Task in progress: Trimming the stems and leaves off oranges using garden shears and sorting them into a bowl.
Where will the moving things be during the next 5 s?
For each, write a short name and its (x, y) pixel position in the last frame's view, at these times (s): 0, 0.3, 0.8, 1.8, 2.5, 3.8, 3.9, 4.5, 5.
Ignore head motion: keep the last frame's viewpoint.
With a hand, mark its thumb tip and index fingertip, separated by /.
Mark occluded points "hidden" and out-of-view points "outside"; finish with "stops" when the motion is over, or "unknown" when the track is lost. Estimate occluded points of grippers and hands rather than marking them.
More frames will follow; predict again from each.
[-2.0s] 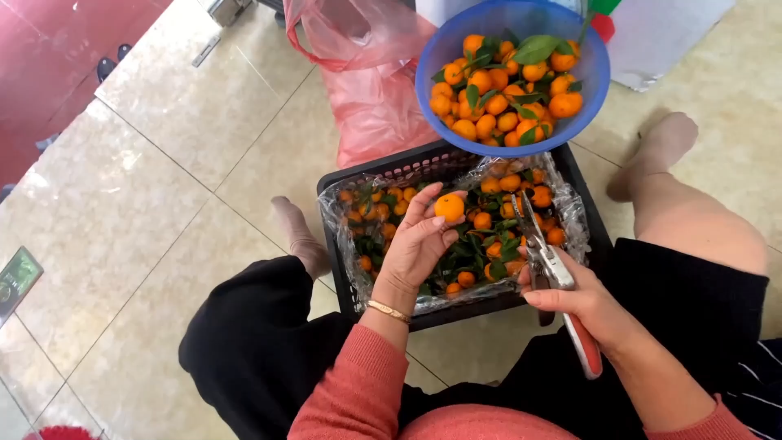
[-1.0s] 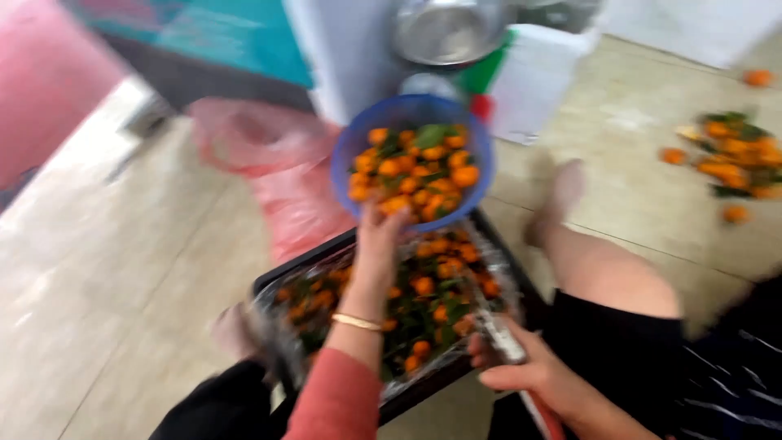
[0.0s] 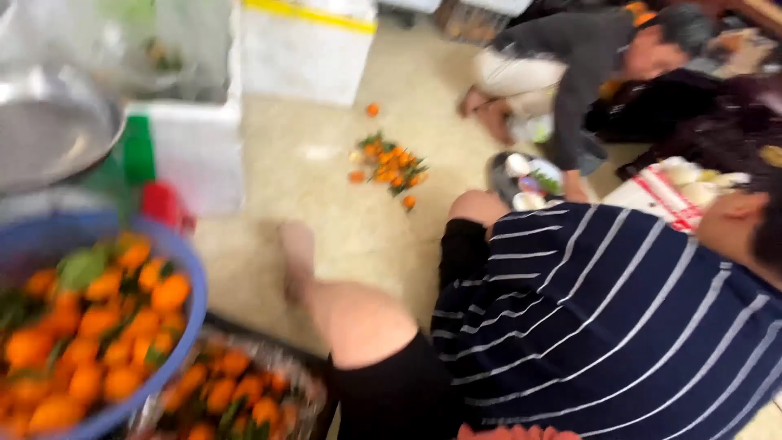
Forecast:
garden shears with red handle: (350, 416) (355, 406) (355, 408) outside outside (372, 431) (370, 432) outside outside

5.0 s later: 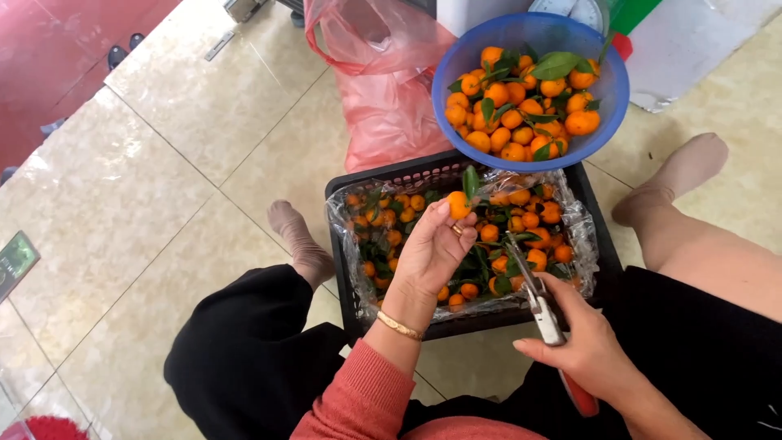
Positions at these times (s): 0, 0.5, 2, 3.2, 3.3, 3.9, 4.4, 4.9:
garden shears with red handle: (544, 315) (550, 298) (570, 295) (524, 327) (529, 327) (525, 323) (523, 326) (523, 332)
small orange with leaf: (458, 204) (498, 230) (514, 127) hidden hidden hidden hidden hidden
small orange with leaf: hidden hidden hidden hidden hidden (445, 240) (467, 212) (452, 222)
left hand: (444, 208)/(450, 196) (486, 232)/(491, 213) (504, 134)/(496, 118) (408, 232)/(405, 231) (414, 248)/(413, 249) (442, 248)/(442, 231) (459, 226)/(462, 194) (450, 225)/(451, 211)
right hand: (522, 348)/(536, 280) (525, 330)/(530, 272) (546, 320)/(543, 285) (527, 361)/(524, 287) (529, 359)/(526, 286) (527, 354)/(526, 282) (527, 359)/(526, 288) (528, 363)/(528, 293)

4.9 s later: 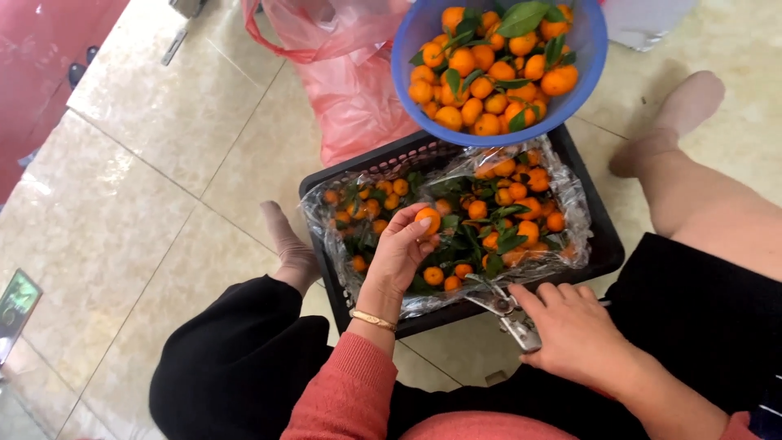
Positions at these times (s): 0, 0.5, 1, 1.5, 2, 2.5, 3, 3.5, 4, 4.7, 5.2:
garden shears with red handle: (517, 325) (517, 329) (516, 334) (514, 323) (524, 302) (527, 303) (532, 297) (535, 291) (542, 280) (546, 281) (561, 287)
plump orange: hidden hidden hidden (406, 240) (441, 230) (440, 233) (450, 240) (447, 238) (434, 237) (424, 232) (481, 113)
left hand: (425, 224)/(425, 208) (415, 219)/(410, 208) (402, 259)/(401, 245) (406, 252)/(401, 234) (434, 251)/(435, 206) (448, 255)/(436, 215) (456, 260)/(446, 232) (452, 255)/(443, 227) (454, 253)/(431, 215) (402, 223)/(424, 203) (408, 131)/(420, 111)
right hand: (525, 356)/(518, 283) (528, 367)/(520, 295) (527, 369)/(516, 294) (520, 353)/(512, 278) (517, 334)/(515, 259) (515, 337)/(512, 267) (515, 334)/(507, 271) (514, 322)/(509, 269) (523, 315)/(519, 261) (529, 318)/(521, 267) (541, 322)/(533, 271)

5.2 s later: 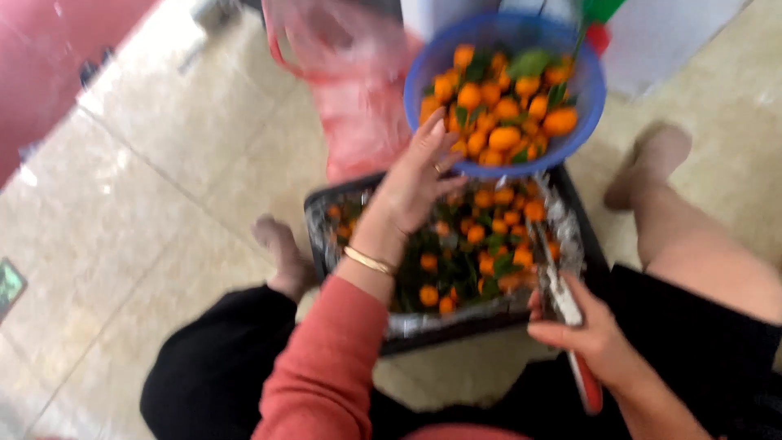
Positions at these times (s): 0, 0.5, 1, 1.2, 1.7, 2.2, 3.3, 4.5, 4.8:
garden shears with red handle: (562, 301) (562, 301) (554, 305) (555, 306) (546, 309) (546, 304) (552, 305) (525, 313) (525, 312)
orange with several leaves: hidden hidden hidden hidden hidden (433, 237) (438, 232) (455, 251) (458, 256)
left hand: (433, 133)/(442, 115) (387, 293)/(383, 293) (420, 253)/(416, 240) (407, 253)/(399, 244) (402, 291)/(403, 281) (423, 244)/(433, 222) (424, 237)/(437, 217) (450, 260)/(449, 237) (458, 267)/(451, 242)
right hand: (540, 333)/(535, 283) (538, 336)/(530, 271) (530, 339)/(520, 271) (531, 341)/(522, 273) (524, 343)/(518, 277) (525, 339)/(522, 273) (527, 337)/(525, 279) (507, 352)/(504, 278) (506, 349)/(497, 288)

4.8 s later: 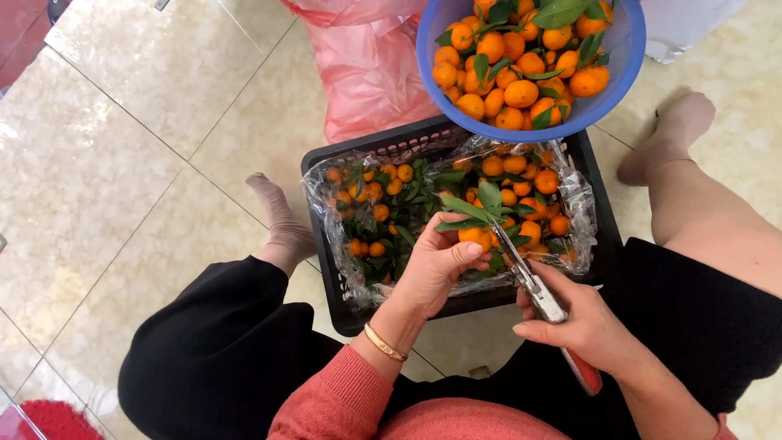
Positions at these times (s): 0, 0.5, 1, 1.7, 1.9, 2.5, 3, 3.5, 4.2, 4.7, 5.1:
garden shears with red handle: (542, 297) (542, 294) (548, 282) (556, 298) (555, 298) (548, 307) (552, 306) (555, 303) (561, 302) (596, 293) (588, 295)
small orange: hidden hidden hidden hidden hidden hidden (427, 256) (468, 225) (473, 218) hidden hidden
left hand: (475, 250)/(467, 223) (482, 255)/(465, 225) (466, 242)/(458, 214) (431, 184)/(427, 194) (390, 258)/(386, 263) (400, 284)/(394, 286) (422, 265)/(420, 255) (457, 250)/(465, 217) (471, 235)/(471, 202) (429, 212)/(423, 193) (393, 291)/(390, 292)
right hand: (522, 335)/(512, 271) (520, 329)/(515, 273) (526, 310)/(523, 272) (532, 328)/(534, 264) (533, 331)/(529, 267) (526, 342)/(527, 268) (530, 342)/(531, 268) (531, 336)/(535, 263) (534, 336)/(537, 267) (562, 326)/(567, 252) (558, 333)/(558, 254)

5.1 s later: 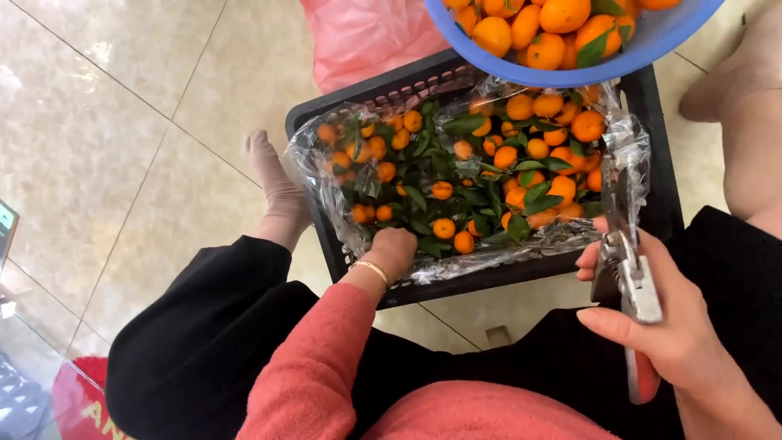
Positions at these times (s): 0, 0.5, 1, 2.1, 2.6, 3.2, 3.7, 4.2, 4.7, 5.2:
garden shears with red handle: (633, 281) (625, 282) (606, 280) (593, 283) (597, 282) (592, 283) (599, 292) (587, 301) stops
small orange: hidden hidden hidden (461, 208) (463, 199) (491, 64) hidden hidden hidden hidden
small orange: hidden hidden hidden hidden hidden hidden hidden hidden (403, 198) (422, 189)
left hand: (405, 252)/(402, 254) (402, 239)/(405, 235) (421, 253)/(417, 250) (444, 213)/(457, 171) (438, 191)/(462, 160) (463, 57)/(482, 33) (398, 204)/(397, 204) (388, 220)/(387, 217) (396, 215)/(390, 204) (423, 206)/(419, 180)
right hand: (591, 324)/(598, 228) (585, 326)/(592, 234) (573, 317)/(581, 238) (555, 320)/(569, 236) (557, 319)/(572, 237) (557, 318)/(579, 235) (563, 334)/(580, 243) (552, 337)/(571, 242) (552, 337)/(566, 243) (555, 338)/(574, 244)

